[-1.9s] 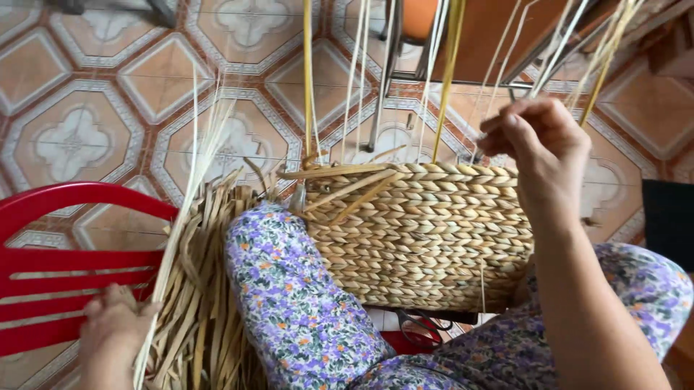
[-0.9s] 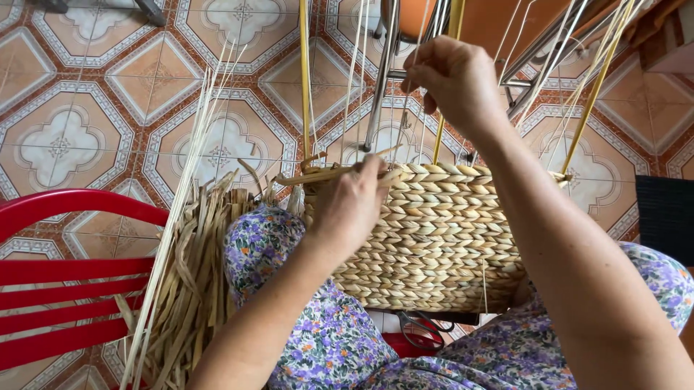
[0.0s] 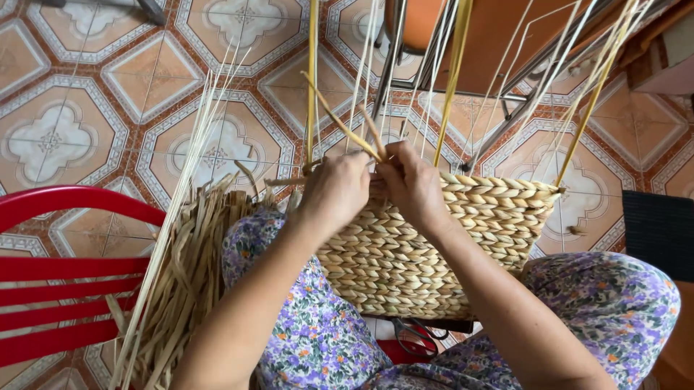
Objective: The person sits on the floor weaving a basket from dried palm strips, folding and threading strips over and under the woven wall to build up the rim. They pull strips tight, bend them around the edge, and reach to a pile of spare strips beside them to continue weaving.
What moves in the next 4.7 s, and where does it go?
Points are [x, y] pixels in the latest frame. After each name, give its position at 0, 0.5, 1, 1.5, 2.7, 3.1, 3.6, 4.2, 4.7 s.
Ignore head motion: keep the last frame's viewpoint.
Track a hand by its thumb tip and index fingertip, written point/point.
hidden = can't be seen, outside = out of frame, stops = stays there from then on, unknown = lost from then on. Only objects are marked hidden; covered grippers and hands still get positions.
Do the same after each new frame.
left hand: [372, 170]/[369, 172] [370, 179]/[371, 162] [354, 198]/[354, 166] [353, 171]/[337, 161] [337, 191]/[329, 168] [340, 168]/[326, 165] [352, 173]/[352, 172] [283, 164]/[282, 157] [179, 243]/[163, 249]
right hand: [382, 169]/[386, 161] [377, 171]/[375, 166] [382, 161]/[385, 156] [364, 171]/[366, 162] [369, 154]/[371, 145] [347, 165]/[350, 158] [355, 160]/[356, 156] [343, 168]/[347, 163] [345, 163]/[349, 162]

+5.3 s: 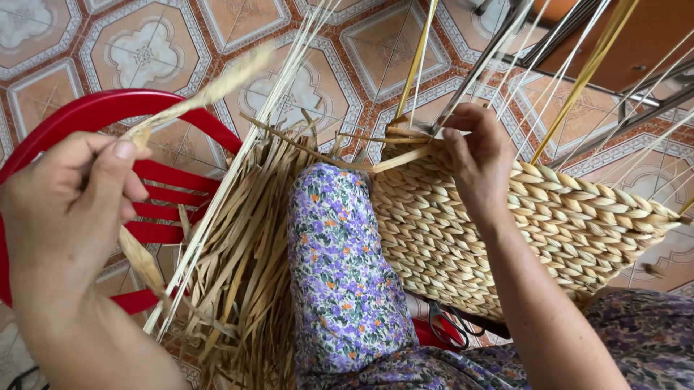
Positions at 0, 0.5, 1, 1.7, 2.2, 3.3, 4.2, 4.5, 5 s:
tan dried palm strip: [136, 135] [343, 162] [305, 133] [320, 128] [317, 122] [445, 24] [303, 149] [293, 147] [304, 132]
left hand: [135, 161]/[147, 164] [300, 169]/[313, 157] [410, 147]/[417, 132] [426, 150]/[426, 142] [397, 167]/[410, 139] [421, 85]/[444, 100] [398, 127]/[395, 124] [388, 128]/[396, 120] [388, 138]/[393, 118]
right hand: [443, 133]/[447, 119] [439, 158]/[435, 152] [450, 143]/[453, 121] [443, 164]/[446, 161] [450, 115]/[453, 117] [417, 132]/[422, 129] [414, 129]/[418, 112] [414, 126]/[414, 125] [417, 126]/[414, 126]

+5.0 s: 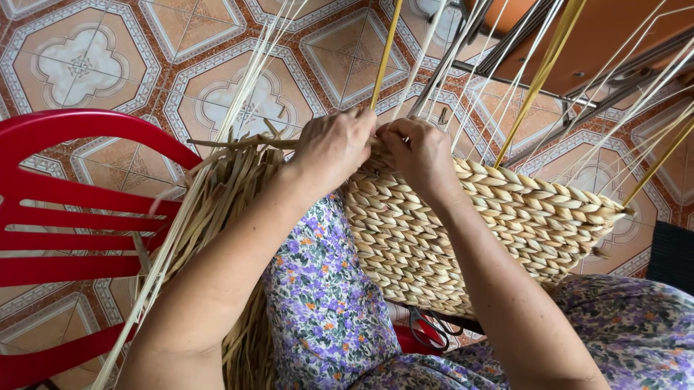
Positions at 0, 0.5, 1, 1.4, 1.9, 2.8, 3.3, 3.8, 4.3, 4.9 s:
tan dried palm strip: [276, 143] [265, 133] [296, 107] [296, 94] [371, 52] [356, 74] [355, 83] [268, 102] [289, 112] [310, 107]
left hand: [362, 146]/[366, 125] [354, 135]/[346, 124] [347, 150]/[347, 129] [366, 127]/[343, 129] [358, 110]/[370, 86] [345, 121]/[354, 116] [312, 88]/[316, 99] [288, 133]/[267, 124] [349, 141]/[353, 139] [353, 124]/[357, 123]
right hand: [390, 133]/[387, 133] [366, 144]/[366, 130] [382, 136]/[375, 128] [378, 129]/[380, 122] [380, 121]/[384, 125] [428, 130]/[417, 121] [462, 117]/[453, 108] [351, 106]/[349, 95] [348, 121]/[365, 124] [368, 108]/[362, 102]

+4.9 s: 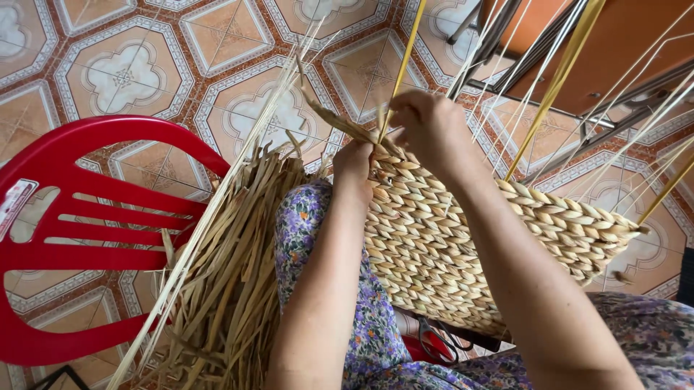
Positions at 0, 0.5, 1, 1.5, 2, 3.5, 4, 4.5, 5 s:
tan dried palm strip: [331, 117] [318, 130] [346, 114] [363, 109] [526, 150] [499, 201] [461, 229] stops
left hand: [371, 135]/[375, 134] [369, 126]/[375, 133] [384, 134]/[384, 131] [382, 138]/[384, 142] [401, 148]/[403, 146] [413, 137]/[423, 133] [422, 150]/[426, 143] [417, 135]/[420, 141] [430, 137]/[428, 142]
right hand: [388, 120]/[382, 114] [402, 124]/[403, 114] [398, 190]/[394, 183] [400, 142]/[408, 123] [554, 172]/[556, 160] [487, 214]/[503, 216] [488, 147]/[478, 131] [443, 149]/[444, 133] [475, 179]/[495, 185]

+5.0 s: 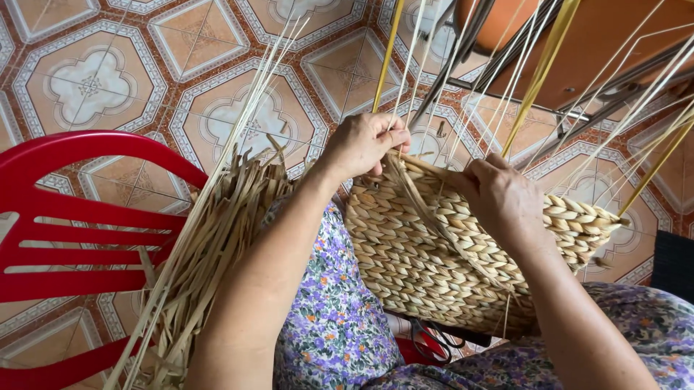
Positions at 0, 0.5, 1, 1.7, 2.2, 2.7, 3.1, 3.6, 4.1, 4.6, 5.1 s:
woven basket on yellow frame: [468, 238] [467, 232] [470, 236] [460, 245] [456, 243] [454, 238] [457, 234] [456, 235] [455, 237] [462, 234] [473, 241]
tan dried palm strip: [442, 233] [442, 233] [442, 233] [442, 233] [442, 233] [442, 233] [442, 233] [442, 233] [484, 144] [470, 48] [496, 216]
pale dried palm strip: hidden hidden [224, 231] [556, 188] [549, 212] [549, 205] [533, 198] [536, 202] [545, 206] [551, 216] [558, 232]
left hand: [407, 138]/[406, 143] [234, 155]/[233, 157] [239, 167]/[238, 169] [433, 176]/[442, 167] [428, 179]/[435, 167] [392, 145]/[389, 137] [389, 151]/[387, 141] [397, 144]/[389, 136] [405, 152]/[402, 150] [398, 143]/[400, 136] [412, 148]/[417, 146]
right hand: [454, 178]/[473, 183] [452, 181]/[475, 186] [457, 183]/[477, 185] [693, 187]/[682, 188] [661, 226]/[659, 226] [430, 159]/[435, 148] [405, 147]/[413, 139] [409, 167]/[418, 161] [446, 145]/[443, 140] [423, 126]/[432, 106] [494, 147]/[479, 141]

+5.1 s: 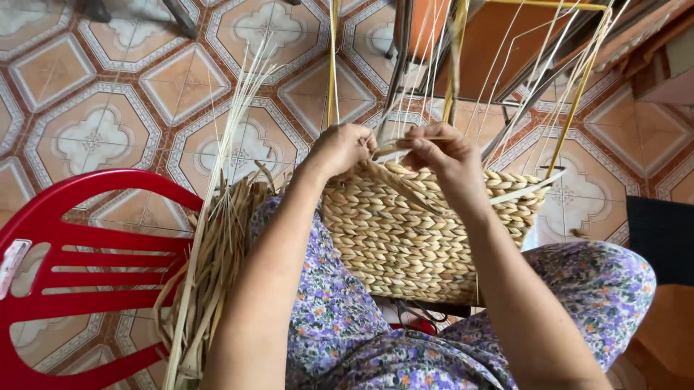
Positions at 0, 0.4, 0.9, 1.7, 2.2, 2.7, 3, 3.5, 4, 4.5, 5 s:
woven basket on yellow frame: [428, 222] [427, 216] [433, 217] [457, 217] [456, 212] [464, 213] [469, 212] [478, 214] [470, 217] [454, 228] [476, 214]
pale dried palm strip: [488, 202] [486, 201] [546, 214] [546, 214] [546, 214] [546, 214] [546, 214] [546, 214] [581, 186] [520, 189] [523, 132]
left hand: [369, 153]/[373, 151] [372, 143]/[374, 145] [327, 151]/[343, 154] [351, 139]/[367, 145] [351, 137]/[366, 142] [367, 132]/[379, 132] [374, 132]/[375, 130] [425, 137]/[421, 123] [430, 153]/[427, 151] [399, 165]/[408, 157] [426, 150]/[429, 148]
right hand: [421, 142]/[411, 139] [401, 164]/[424, 168] [564, 201]/[564, 188] [586, 211]/[575, 206] [584, 202]/[574, 199] [590, 201]/[587, 192] [595, 204]/[592, 197] [455, 200]/[471, 184] [481, 157]/[486, 148] [427, 161]/[428, 150] [513, 152]/[515, 122]

